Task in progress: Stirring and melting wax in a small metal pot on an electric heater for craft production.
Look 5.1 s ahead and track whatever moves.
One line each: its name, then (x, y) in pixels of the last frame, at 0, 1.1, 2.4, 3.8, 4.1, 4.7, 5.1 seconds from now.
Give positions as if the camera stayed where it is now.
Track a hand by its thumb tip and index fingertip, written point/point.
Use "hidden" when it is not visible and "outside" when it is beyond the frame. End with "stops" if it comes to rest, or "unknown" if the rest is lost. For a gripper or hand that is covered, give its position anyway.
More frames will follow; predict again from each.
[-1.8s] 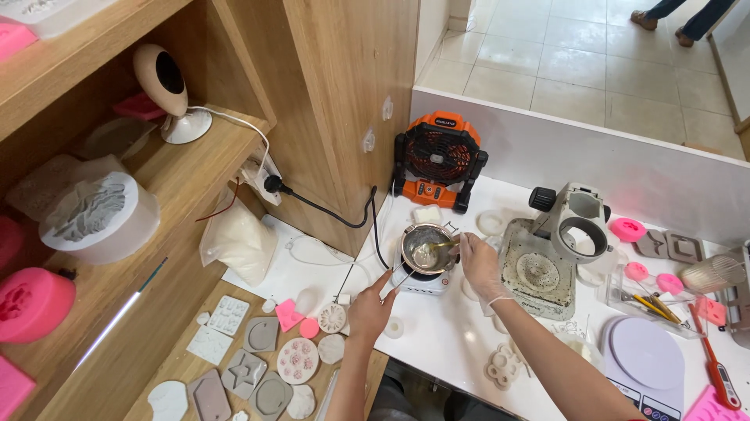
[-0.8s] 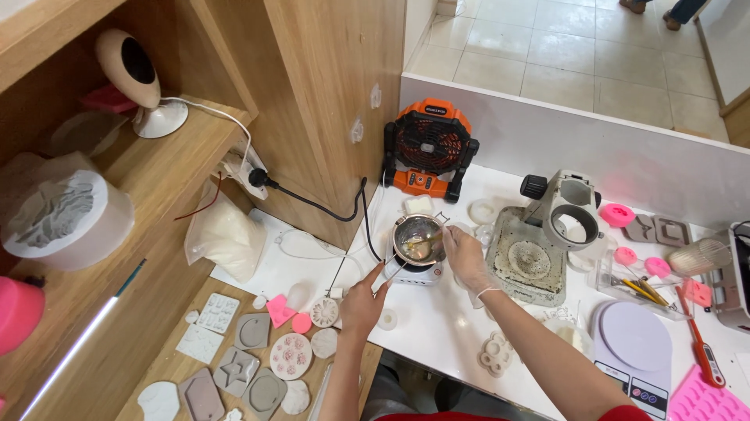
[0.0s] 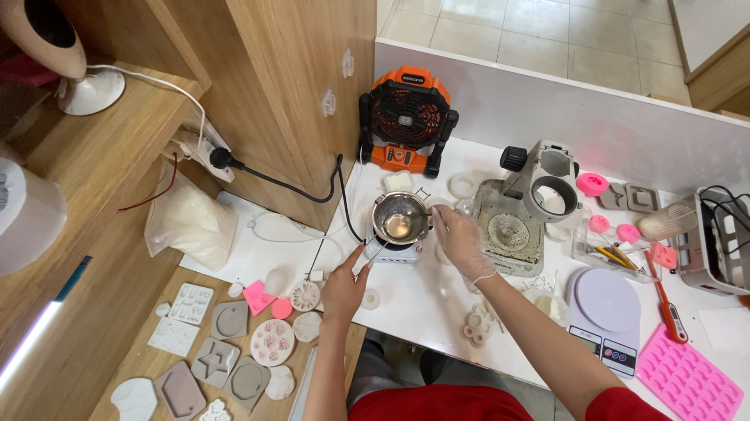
thin metal stirring spoon: (422, 215) (418, 213) (416, 226) (414, 228) (416, 224) (422, 222) (422, 220)
left hand: (368, 268)/(364, 247) (368, 267)/(362, 246) (366, 268)/(363, 246) (382, 256)/(373, 258) (370, 270)/(361, 263) (356, 278)/(353, 269) (354, 275)/(353, 269)
right hand: (435, 212)/(432, 215) (429, 218)/(425, 212) (426, 238)/(421, 233) (428, 242)/(421, 236) (424, 230)/(421, 224) (432, 218)/(428, 213) (439, 213)/(426, 213)

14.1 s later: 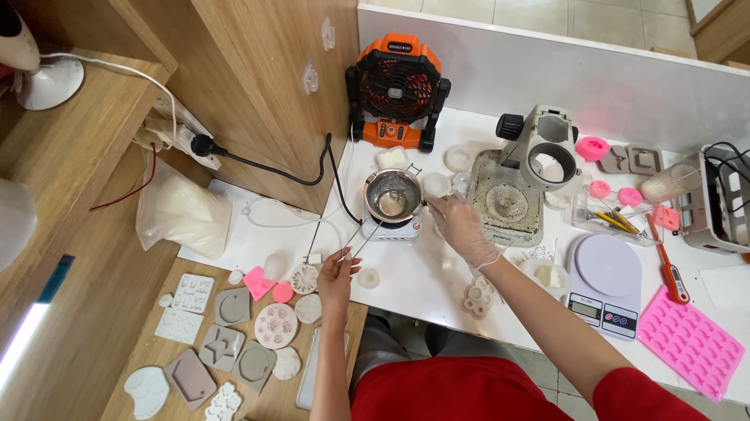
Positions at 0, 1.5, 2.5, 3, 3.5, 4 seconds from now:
left hand: (348, 256)/(348, 248) (361, 244)/(353, 226) stops
right hand: (430, 209)/(427, 202) (423, 207)/(423, 201) (420, 204)/(421, 200) (416, 197)/(416, 190) (429, 197)/(427, 191) (436, 209)/(433, 200)

